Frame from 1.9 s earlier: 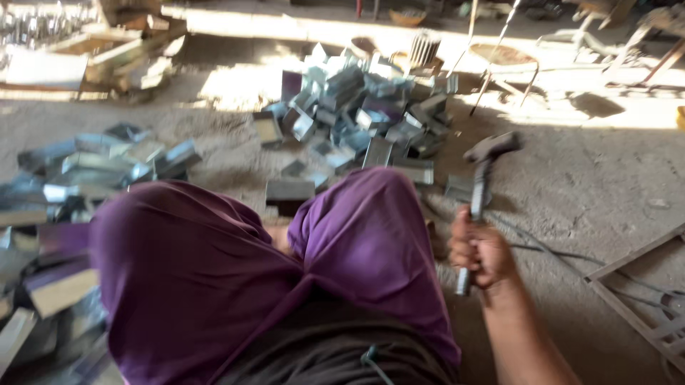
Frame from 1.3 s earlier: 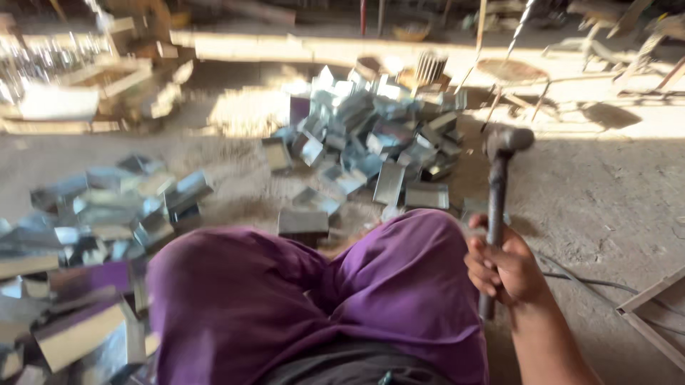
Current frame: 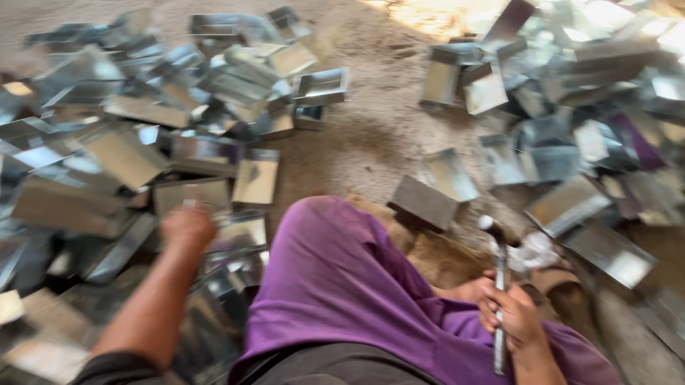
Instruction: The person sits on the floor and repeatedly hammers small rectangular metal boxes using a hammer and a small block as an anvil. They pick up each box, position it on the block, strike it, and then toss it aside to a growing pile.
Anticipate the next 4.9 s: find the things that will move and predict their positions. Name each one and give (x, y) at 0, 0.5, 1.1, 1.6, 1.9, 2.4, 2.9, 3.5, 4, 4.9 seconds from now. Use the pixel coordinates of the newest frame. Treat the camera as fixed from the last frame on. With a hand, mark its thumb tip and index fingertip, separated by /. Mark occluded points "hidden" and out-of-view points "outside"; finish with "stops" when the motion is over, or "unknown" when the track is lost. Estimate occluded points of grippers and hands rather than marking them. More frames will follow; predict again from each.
ball-peen hammer: (501, 283) (496, 282) (486, 277) (499, 267) (555, 241) (486, 228) (498, 228) (491, 224) (524, 220) (612, 238)
rectangular sheet-metal box: (193, 205) (387, 160) (411, 193) (420, 193) (420, 191) (417, 187) (419, 194) (408, 204) (413, 196) (444, 179)
left hand: (204, 200)/(188, 202) (360, 148)/(358, 120) (399, 183)/(386, 153) (421, 226)/(431, 167) (414, 218)/(425, 169) (411, 215)/(422, 165) (424, 214)/(423, 165) (427, 197)/(403, 174) (431, 195)/(406, 169) (441, 213)/(432, 152)
right hand: (489, 289)/(486, 275) (484, 285)/(485, 274) (472, 283)/(476, 268) (481, 272)/(488, 255) (516, 247)/(524, 241) (476, 248)/(484, 248) (488, 247)/(491, 251) (486, 240)/(489, 246) (511, 242)/(507, 250) (578, 257)/(563, 257)

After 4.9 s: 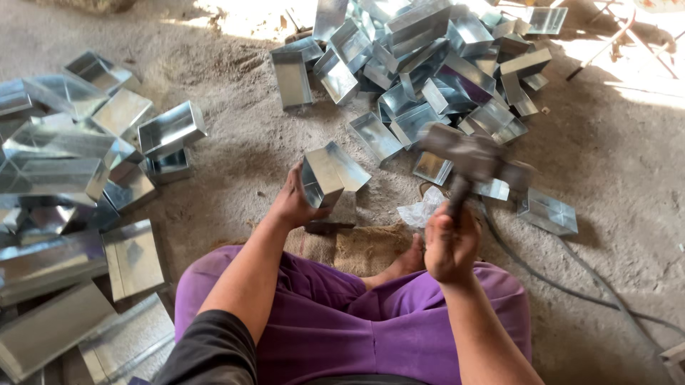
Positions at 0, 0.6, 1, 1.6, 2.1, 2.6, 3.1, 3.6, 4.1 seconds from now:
ball-peen hammer: (459, 192) (394, 199) (429, 184) (389, 207) (394, 210) (497, 170) (353, 169) (346, 185) (372, 186)
rectangular sheet-metal box: (321, 180) (323, 180) (298, 207) (298, 213) (319, 211) (337, 196) (340, 196) (337, 198) (337, 190)
left hand: (332, 214)/(298, 159) (332, 215)/(298, 159) (307, 197)/(285, 178) (312, 209)/(285, 183) (304, 194)/(310, 187) (316, 197)/(312, 178) (318, 200)/(311, 176) (318, 198)/(312, 174) (315, 192)/(311, 172)
right hand: (441, 223)/(433, 223) (390, 221)/(397, 231) (423, 213)/(419, 221) (384, 217)/(386, 231) (390, 217)/(391, 231) (463, 199)/(472, 179) (366, 198)/(370, 173) (356, 205)/(360, 181) (376, 219)/(379, 197)

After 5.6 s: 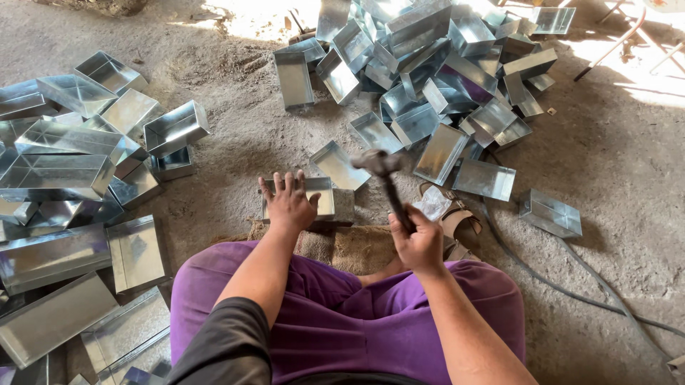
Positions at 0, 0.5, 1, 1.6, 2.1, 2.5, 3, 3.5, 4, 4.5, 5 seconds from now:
ball-peen hammer: (393, 199) (364, 209) (387, 199) (420, 188) (426, 178) (542, 190) (405, 144) (407, 182) (367, 215) (403, 213) (359, 219)
rectangular sheet-metal box: (300, 199) (299, 197) (306, 211) (307, 199) (341, 198) (346, 201) (347, 197) (341, 194) (300, 198) (304, 210) (305, 205)
left hand: (317, 191)/(299, 168) (316, 190)/(298, 168) (290, 201)/(276, 168) (307, 193)/(314, 188) (318, 191)/(319, 179) (325, 194)/(325, 184) (324, 193)/(323, 182) (316, 188)/(319, 177) (304, 194)/(313, 188) (316, 208)/(305, 183) (304, 237)/(306, 179)
right hand: (390, 218)/(392, 209) (370, 229)/(376, 215) (384, 219)/(385, 221) (408, 213)/(407, 203) (420, 210)/(416, 213) (459, 203)/(468, 167) (398, 197)/(399, 180) (398, 212)/(399, 203) (375, 233)/(381, 230) (393, 219)/(396, 209) (364, 230)/(365, 210)

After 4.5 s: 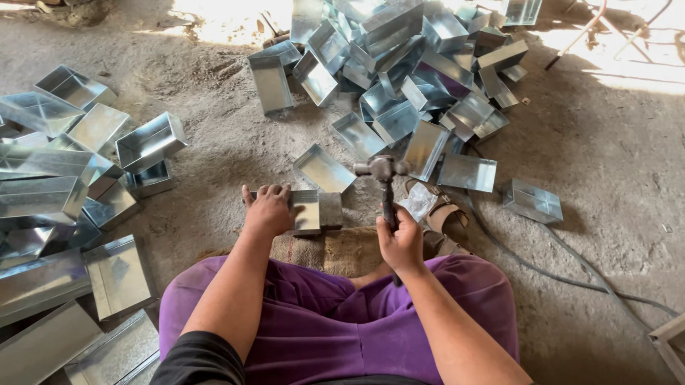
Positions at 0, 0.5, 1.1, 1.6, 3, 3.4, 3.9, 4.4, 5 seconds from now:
ball-peen hammer: (389, 207) (345, 217) (354, 214) (506, 214) (369, 201) (381, 206) (371, 206) (346, 201) (349, 220)
left hand: (301, 209)/(288, 184) (291, 239)/(289, 181) (296, 240)/(281, 186) (286, 206)/(257, 195) (296, 213)/(282, 176) (308, 217)/(284, 178) (314, 235)/(295, 181) (301, 242)/(294, 181) (302, 236)/(286, 177)
right hand: (379, 214)/(381, 204) (351, 227)/(351, 208) (357, 230)/(357, 216) (430, 214)/(446, 192) (367, 217)/(370, 197) (375, 215)/(379, 199) (368, 218)/(372, 198) (345, 212)/(350, 192) (357, 231)/(355, 220)

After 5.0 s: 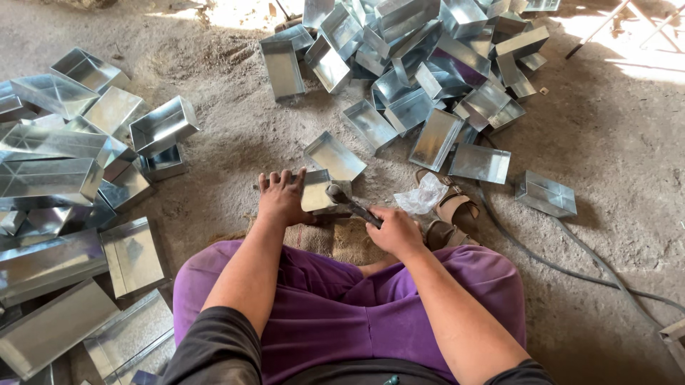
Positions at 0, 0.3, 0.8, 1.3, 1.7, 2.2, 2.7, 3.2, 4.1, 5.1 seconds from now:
ball-peen hammer: (362, 212) (371, 223) (382, 261) (361, 230) (380, 234) (358, 220) stops
rectangular sheet-metal box: (300, 192) (298, 187) (389, 209) (423, 109) (455, 16) stops
rectangular sheet-metal box: hidden hidden hidden hidden hidden hidden outside (132, 301) (143, 273) (143, 273)
rectangular sheet-metal box: hidden hidden hidden hidden hidden hidden hidden hidden (177, 376) (165, 290)
left hand: (314, 226)/(300, 166) (313, 223)/(289, 163) (379, 255)/(401, 185) (321, 186)/(304, 144) (188, 310)/(164, 292) (177, 340)/(160, 337) outside/(165, 375) (166, 246)/(142, 205) (199, 323)/(193, 335) (137, 294)/(135, 292)
right hand: (369, 223)/(368, 213) (367, 230)/(369, 226) (357, 238)/(361, 231) (366, 243)/(373, 213) (366, 253)/(359, 226) outside (301, 277)/(281, 247) (378, 232)/(370, 210) stops

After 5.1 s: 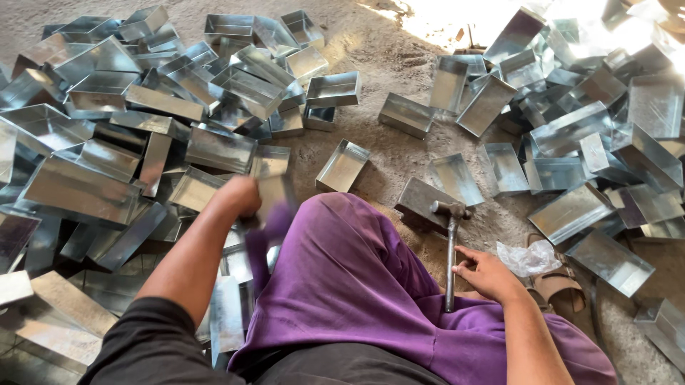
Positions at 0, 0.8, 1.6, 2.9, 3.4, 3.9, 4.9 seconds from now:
rectangular sheet-metal box: (270, 214) (291, 123) (291, 123) (291, 123) (291, 123) (291, 123) hidden
rectangular sheet-metal box: hidden (279, 191) (312, 129) (314, 154) (314, 154) hidden hidden
pair of sheet-metal boxes: (244, 231) (244, 231) (244, 231) (243, 231) (254, 216) (307, 157) (291, 158)
left hand: (246, 210)/(244, 208) (264, 213)/(242, 177) (282, 140)/(273, 140) (243, 245)/(242, 234) (252, 213)/(251, 209) (303, 167)/(305, 165) (370, 162)/(369, 162)
right hand: (455, 270)/(456, 247) (451, 268)/(453, 245) (453, 267)/(454, 245) (446, 264)/(449, 244) (447, 269)/(449, 248) (442, 267)/(444, 248) (427, 256)/(426, 236)

